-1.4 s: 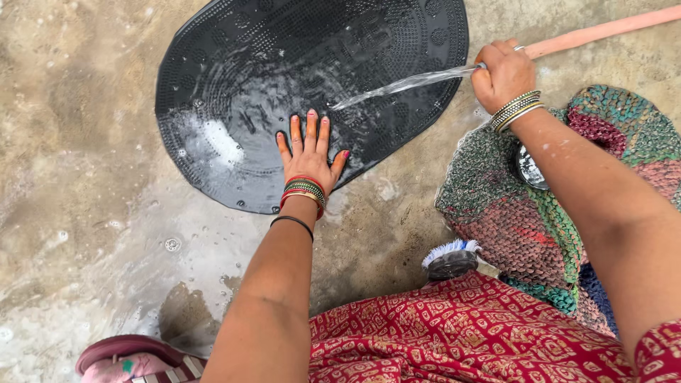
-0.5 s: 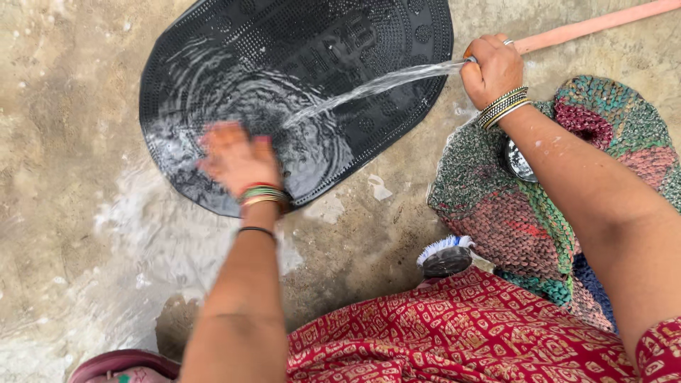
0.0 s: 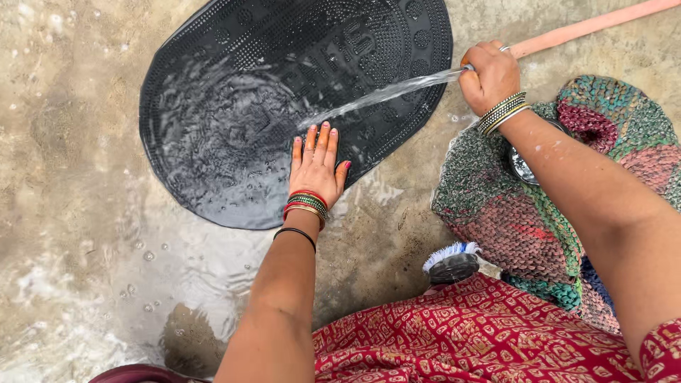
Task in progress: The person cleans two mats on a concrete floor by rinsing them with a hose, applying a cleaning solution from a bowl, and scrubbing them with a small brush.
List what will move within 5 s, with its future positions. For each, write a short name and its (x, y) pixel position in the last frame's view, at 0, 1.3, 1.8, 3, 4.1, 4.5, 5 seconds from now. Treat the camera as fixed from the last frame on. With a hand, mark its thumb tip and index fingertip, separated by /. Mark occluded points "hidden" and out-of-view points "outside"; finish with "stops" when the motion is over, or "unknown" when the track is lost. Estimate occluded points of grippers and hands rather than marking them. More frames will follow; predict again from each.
pink water hose: (585, 28) (633, 66) (573, 69) (497, 41) stops
left hand: (348, 163)/(334, 130) (338, 211)/(335, 178) (318, 196)/(298, 166) (297, 151)/(272, 130) (299, 153)/(274, 129) (299, 153)/(275, 131) (297, 149)/(270, 127)
right hand: (468, 70)/(472, 72) (457, 112)/(468, 107) (439, 100)/(453, 91) (406, 93)/(442, 64) (290, 135)/(310, 92) (318, 101)/(359, 78) (332, 93)/(374, 73)

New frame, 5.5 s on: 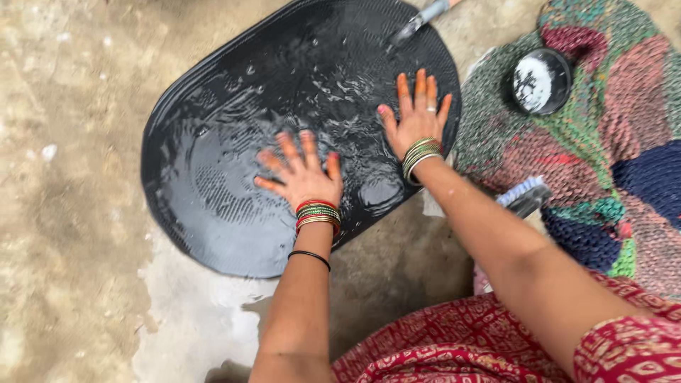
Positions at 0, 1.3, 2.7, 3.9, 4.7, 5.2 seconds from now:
left hand: (333, 157)/(302, 135) (230, 132)/(183, 140) (356, 181)/(318, 154) (348, 180)/(319, 142) (271, 175)/(233, 144) (358, 220)/(340, 179)
right hand: (381, 107)/(403, 74) (386, 118)/(407, 87) (268, 126)/(294, 74) (359, 104)/(393, 66) (359, 100)/(377, 55) (337, 95)/(360, 64)

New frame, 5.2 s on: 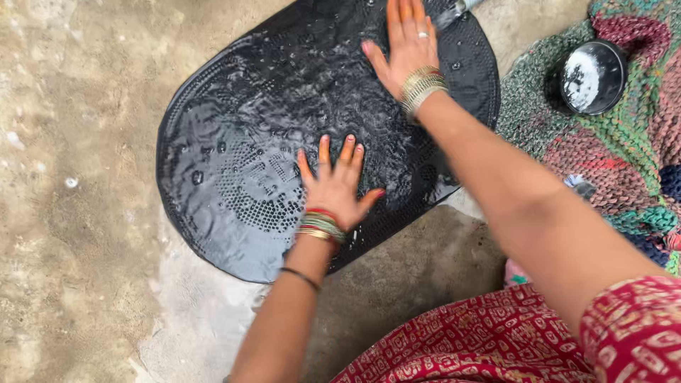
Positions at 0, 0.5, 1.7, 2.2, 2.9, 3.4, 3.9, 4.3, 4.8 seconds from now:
black oval rubber mat: (328, 126) (328, 126) (328, 126) (317, 143) (265, 282) (306, 167) hidden outside outside
left hand: (375, 193)/(356, 149) (328, 112)/(286, 94) (340, 140)/(297, 116) (389, 218)/(347, 171) (330, 227)/(290, 200) (269, 221)/(270, 203) unknown
right hand: (353, 55)/(378, 17) (354, 113)/(338, 75) (410, 57)/(440, 24) (427, 112)/(490, 93) outside outside unknown

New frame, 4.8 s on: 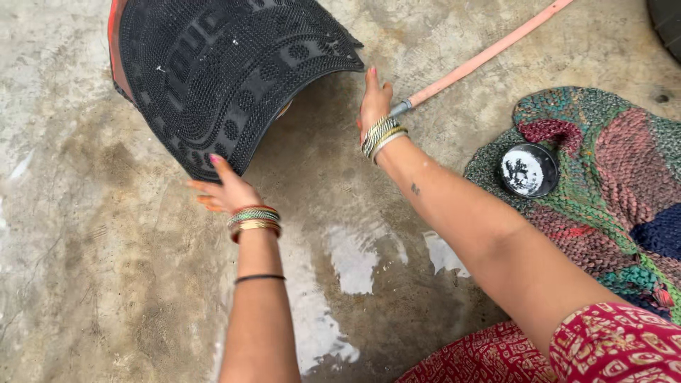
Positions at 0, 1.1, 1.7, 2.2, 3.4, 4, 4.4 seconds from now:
black oval rubber mat: (229, 69) (417, 157) stops
pink water hose: (484, 56) (484, 56) (484, 56) (484, 56) (484, 56) (548, 170) outside
black bowl of white detergent: (528, 170) (528, 170) (528, 170) (528, 170) (528, 170) (528, 170) (438, 290)
left hand: (213, 158)/(188, 188) (344, 208)/(294, 195) (455, 255)/(436, 221) (481, 285)/(454, 235) (448, 289)/(415, 245) (446, 267)/(419, 238) (448, 267)/(425, 237)
right hand: (372, 70)/(384, 83) (364, 234)/(357, 177) (470, 271)/(461, 223) (498, 287)/(476, 233) (432, 222)/(429, 177) (447, 194)/(445, 183) (636, 199)/(635, 183)

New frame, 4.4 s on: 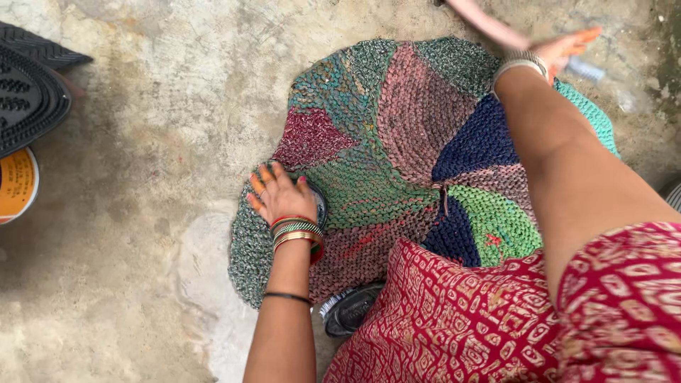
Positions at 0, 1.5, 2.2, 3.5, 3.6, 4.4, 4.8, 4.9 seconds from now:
pink water hose: (505, 35) (560, 117) stops
multicoloured knitted mat: (431, 181) (431, 181) (431, 181) (336, 191) (343, 196) (350, 241) (342, 243) (330, 234)
black bowl of white detergent: (313, 204) (308, 132) (216, 304) stops
grey scrub brush with blue-white bristles: (351, 310) (351, 310) (351, 310) (351, 310) (351, 310) (351, 310) (356, 347) (331, 356)
left hand: (302, 178)/(272, 161) (267, 139)/(253, 129) (295, 201)/(300, 167) (155, 312)/(152, 288) (168, 321)/(159, 297) (328, 297)/(302, 292) (368, 332)/(312, 301) (348, 341)/(291, 317)
right hand: (422, 48)/(419, 34) (281, 110)/(284, 86) (302, 140)/(285, 108) (222, 121)/(222, 97) (239, 134)/(212, 104) (405, 225)/(401, 200) (358, 209)/(351, 204) (348, 178)/(340, 171)

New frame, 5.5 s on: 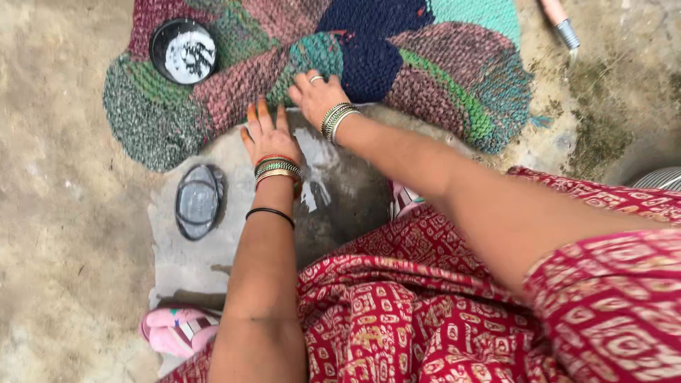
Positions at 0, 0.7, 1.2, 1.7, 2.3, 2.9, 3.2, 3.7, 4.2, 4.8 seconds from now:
multicoloured knitted mat: (319, 48) (344, 29) (358, 31) (353, 46) (375, 62) (356, 95) (329, 101) (345, 97) (358, 110) (398, 142)
left hand: (289, 136)/(278, 104) (273, 111)/(280, 109) (283, 141)/(275, 131) (283, 111)/(293, 100) (261, 201)/(237, 174) (282, 191)/(259, 163) (331, 182)/(310, 163) (370, 196)/(367, 188) (365, 198)/(362, 196) (367, 225)/(368, 179)
right hand: (305, 104)/(298, 89) (290, 91)/(306, 88) (316, 101)/(319, 89) (319, 67)/(320, 74) (331, 178)/(332, 148) (344, 163)/(337, 152) (366, 245)/(363, 233) (370, 326)/(370, 317) (377, 256)/(376, 262) (416, 148)/(410, 154)

